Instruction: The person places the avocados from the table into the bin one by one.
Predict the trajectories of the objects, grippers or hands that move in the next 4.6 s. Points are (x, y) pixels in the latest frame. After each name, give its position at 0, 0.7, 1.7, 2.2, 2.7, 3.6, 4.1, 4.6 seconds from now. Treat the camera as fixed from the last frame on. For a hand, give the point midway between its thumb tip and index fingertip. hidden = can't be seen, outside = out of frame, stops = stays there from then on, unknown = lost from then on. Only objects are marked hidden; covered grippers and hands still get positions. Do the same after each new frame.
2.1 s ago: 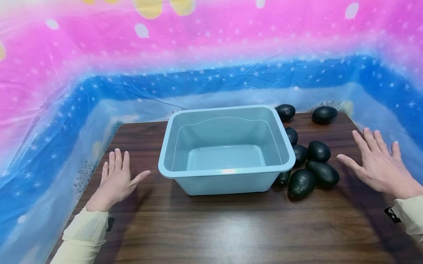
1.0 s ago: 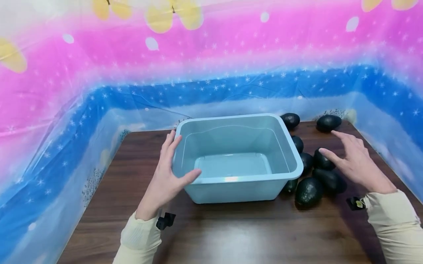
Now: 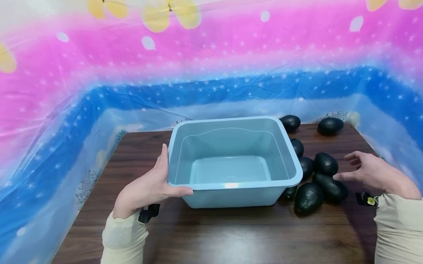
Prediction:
dark green avocado: (330, 188) (330, 188) (344, 168) (337, 142) (301, 148) (273, 163) (270, 176) (249, 181)
right hand: (327, 165) (321, 177) (331, 160) (330, 140) (295, 147) (266, 162) (266, 163) (275, 157)

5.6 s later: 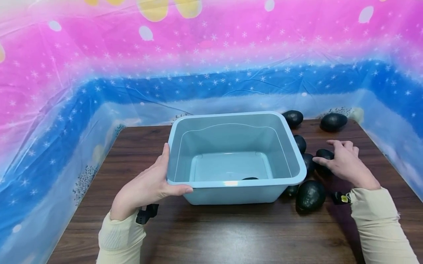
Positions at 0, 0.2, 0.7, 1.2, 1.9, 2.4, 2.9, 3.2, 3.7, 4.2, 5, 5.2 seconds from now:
dark green avocado: (325, 161) (325, 161) (327, 160) (333, 143) (328, 129) (307, 136) (289, 145) (266, 171) (248, 158) stops
right hand: (312, 147) (313, 151) (315, 153) (320, 137) (316, 130) (297, 141) (285, 148) (285, 147) (304, 138) (313, 130) (297, 148) (296, 152)

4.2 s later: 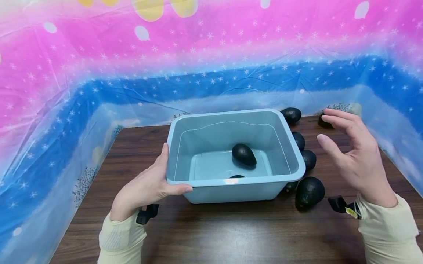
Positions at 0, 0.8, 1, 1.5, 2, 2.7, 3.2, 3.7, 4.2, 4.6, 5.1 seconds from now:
dark green avocado: (309, 161) (309, 161) (309, 161) (308, 159) (309, 159) (316, 143) (319, 125) (314, 127) (305, 133) (298, 138) (287, 145)
right hand: (310, 127) (296, 145) (294, 149) (293, 156) (292, 156) (304, 140) (310, 125) (307, 130) (296, 134) (291, 141) (282, 148)

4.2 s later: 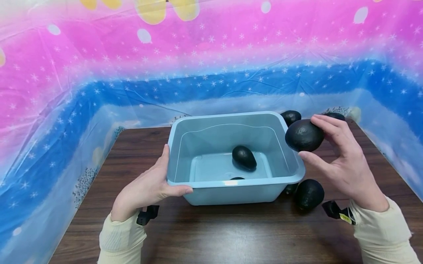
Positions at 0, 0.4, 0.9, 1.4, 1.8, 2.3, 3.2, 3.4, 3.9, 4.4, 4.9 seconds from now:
dark green avocado: (305, 136) (298, 141) (287, 147) (242, 172) stops
dark green avocado: (309, 195) (309, 195) (309, 195) (309, 195) (309, 195) (309, 195) (309, 195) (309, 195) (309, 195) (310, 195) (310, 184)
right hand: (296, 137) (290, 143) (282, 150) (284, 148) (299, 139) (307, 132) (293, 161) (294, 170) (296, 179) (295, 179) (297, 174)

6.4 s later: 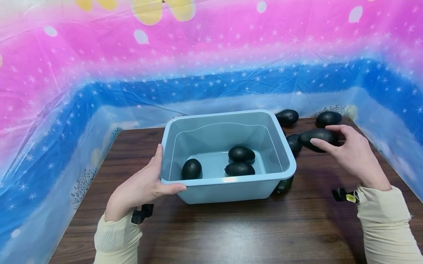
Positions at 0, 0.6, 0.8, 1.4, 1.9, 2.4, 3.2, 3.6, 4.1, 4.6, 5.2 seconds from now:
dark green avocado: (319, 140) (314, 126) (310, 127) (301, 130) (287, 139) (279, 143) (252, 174) stops
right hand: (311, 134) (309, 124) (306, 125) (297, 130) (284, 138) (276, 143) (291, 131) (295, 130) (281, 150) (270, 160) (268, 158)

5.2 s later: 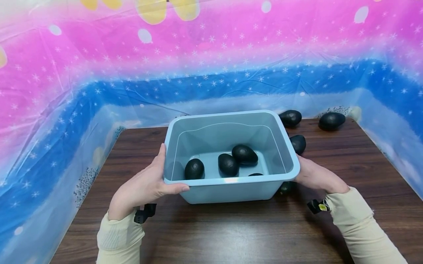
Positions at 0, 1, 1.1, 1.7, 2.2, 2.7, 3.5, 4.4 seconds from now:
dark green avocado: (286, 186) (295, 177) (299, 172) (311, 149) (324, 127) (322, 121) (306, 129) (243, 158)
right hand: (271, 159) (283, 161) (287, 157) (305, 139) (322, 123) (323, 121) (307, 127) (294, 135)

